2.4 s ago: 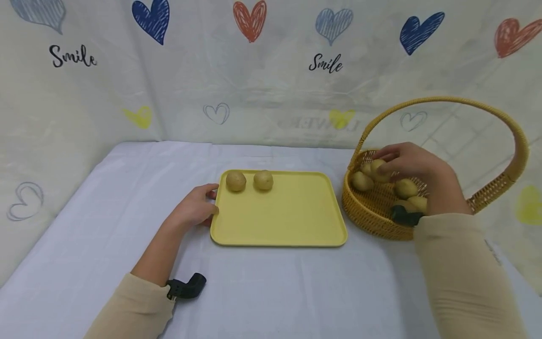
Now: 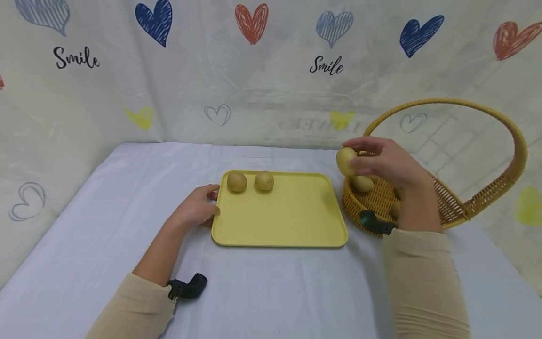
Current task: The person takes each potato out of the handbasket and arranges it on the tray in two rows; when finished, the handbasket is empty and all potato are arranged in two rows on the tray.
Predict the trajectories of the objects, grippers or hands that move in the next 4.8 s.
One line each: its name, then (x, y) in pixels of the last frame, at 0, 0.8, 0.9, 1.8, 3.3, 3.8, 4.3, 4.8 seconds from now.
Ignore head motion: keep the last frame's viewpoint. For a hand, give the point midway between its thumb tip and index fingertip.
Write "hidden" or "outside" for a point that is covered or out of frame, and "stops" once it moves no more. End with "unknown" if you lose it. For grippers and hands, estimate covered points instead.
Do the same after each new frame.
yellow potato: (346, 161) (317, 162) (314, 162) (292, 178) (288, 183) stops
right hand: (355, 154) (324, 156) (320, 157) (295, 175) (289, 180) (288, 181) (288, 180) (293, 168)

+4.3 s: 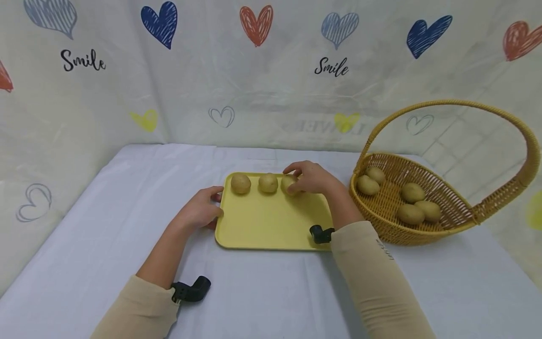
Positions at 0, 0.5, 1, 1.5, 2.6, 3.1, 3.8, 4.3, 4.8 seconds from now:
right hand: (293, 182) (297, 170) (298, 159) (305, 149) (328, 138) (347, 143) (368, 152) (377, 158) (380, 165)

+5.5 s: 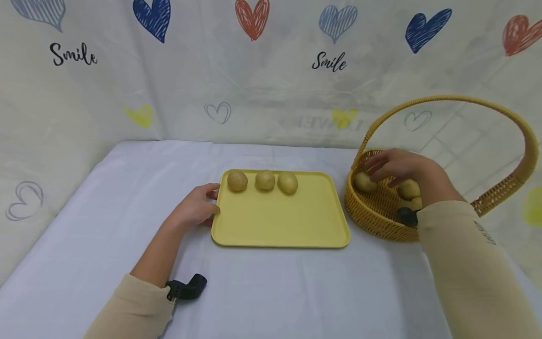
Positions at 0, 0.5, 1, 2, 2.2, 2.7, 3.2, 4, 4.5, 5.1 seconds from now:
yellow potato: (364, 183) (365, 186) (364, 190) (366, 186) (367, 179) (371, 171) (371, 165) (370, 160) (348, 161) (329, 160)
right hand: (375, 173) (371, 182) (368, 187) (372, 182) (373, 175) (378, 165) (382, 160) (382, 157) (359, 157) (340, 157)

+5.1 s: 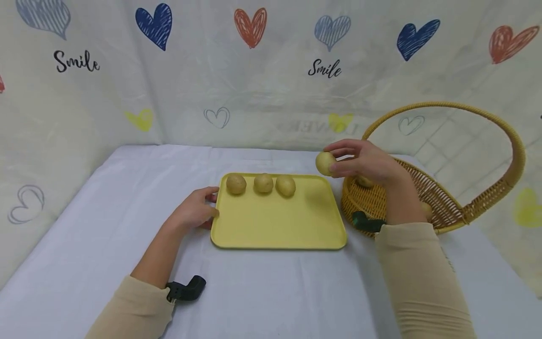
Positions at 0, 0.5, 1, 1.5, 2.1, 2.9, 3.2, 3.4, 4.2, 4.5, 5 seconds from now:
yellow potato: (325, 163) (317, 168) (310, 174) (308, 185) stops
right hand: (335, 160) (324, 164) (315, 172) (312, 182) (313, 182) (312, 173) (313, 170) (316, 167) (325, 165) (330, 163) (343, 160)

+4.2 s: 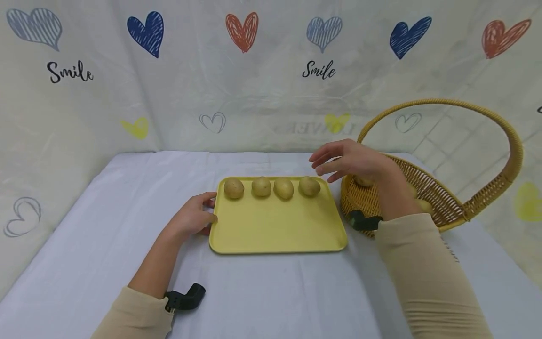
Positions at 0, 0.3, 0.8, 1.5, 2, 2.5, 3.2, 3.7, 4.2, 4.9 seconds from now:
yellow potato: (364, 181) (364, 181) (364, 181) (364, 181) (364, 181) (364, 181) (363, 178) (359, 184) (359, 184) (362, 168)
right hand: (321, 166) (326, 164) (339, 161) (361, 162) (371, 161) (375, 160) (369, 167) (366, 179) (363, 182) (368, 165)

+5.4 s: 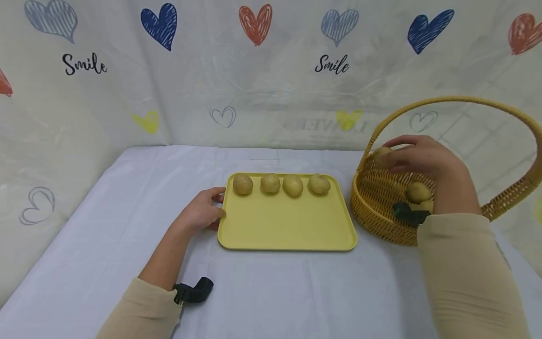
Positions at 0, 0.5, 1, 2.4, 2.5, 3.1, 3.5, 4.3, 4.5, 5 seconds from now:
yellow potato: (383, 157) (385, 151) (371, 151) (300, 159) (295, 162) (271, 177) (258, 192) (247, 214) stops
right hand: (388, 153) (391, 145) (378, 145) (307, 155) (302, 158) (277, 174) (262, 192) (249, 214) stops

